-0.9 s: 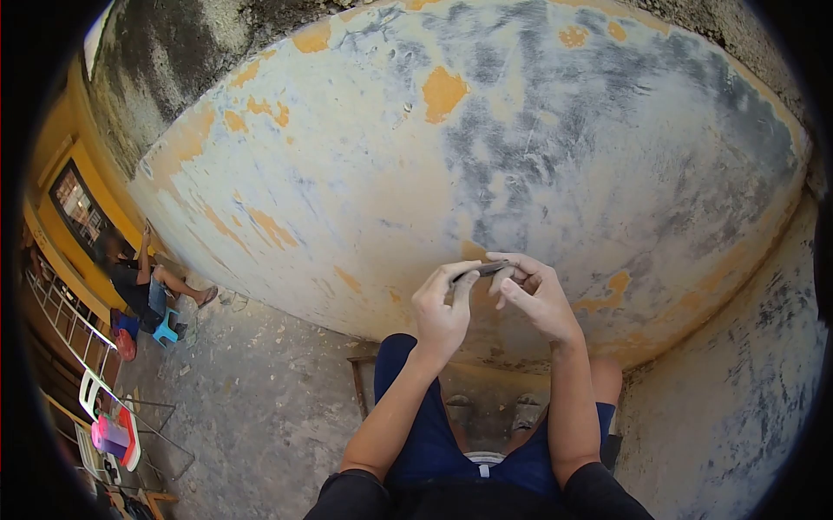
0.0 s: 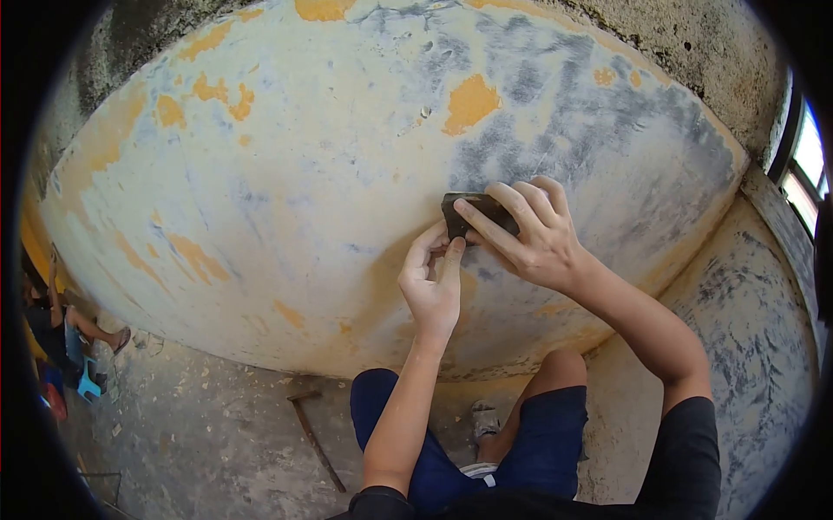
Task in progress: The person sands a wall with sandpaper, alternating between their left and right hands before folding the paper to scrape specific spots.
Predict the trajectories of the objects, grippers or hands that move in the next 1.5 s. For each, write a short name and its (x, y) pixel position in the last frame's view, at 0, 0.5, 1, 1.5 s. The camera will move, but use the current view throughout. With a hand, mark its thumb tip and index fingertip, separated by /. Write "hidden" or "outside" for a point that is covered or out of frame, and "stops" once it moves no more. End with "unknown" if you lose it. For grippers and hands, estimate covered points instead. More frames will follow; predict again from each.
dark sandpaper sheet: (479, 214) (514, 146) (494, 90) (479, 79)
left hand: (462, 241)/(451, 225) (479, 219)/(446, 193) (477, 224)/(398, 188) unknown
right hand: (479, 240)/(461, 202) (511, 178)/(488, 131) (507, 119)/(461, 85) (504, 109)/(464, 79)

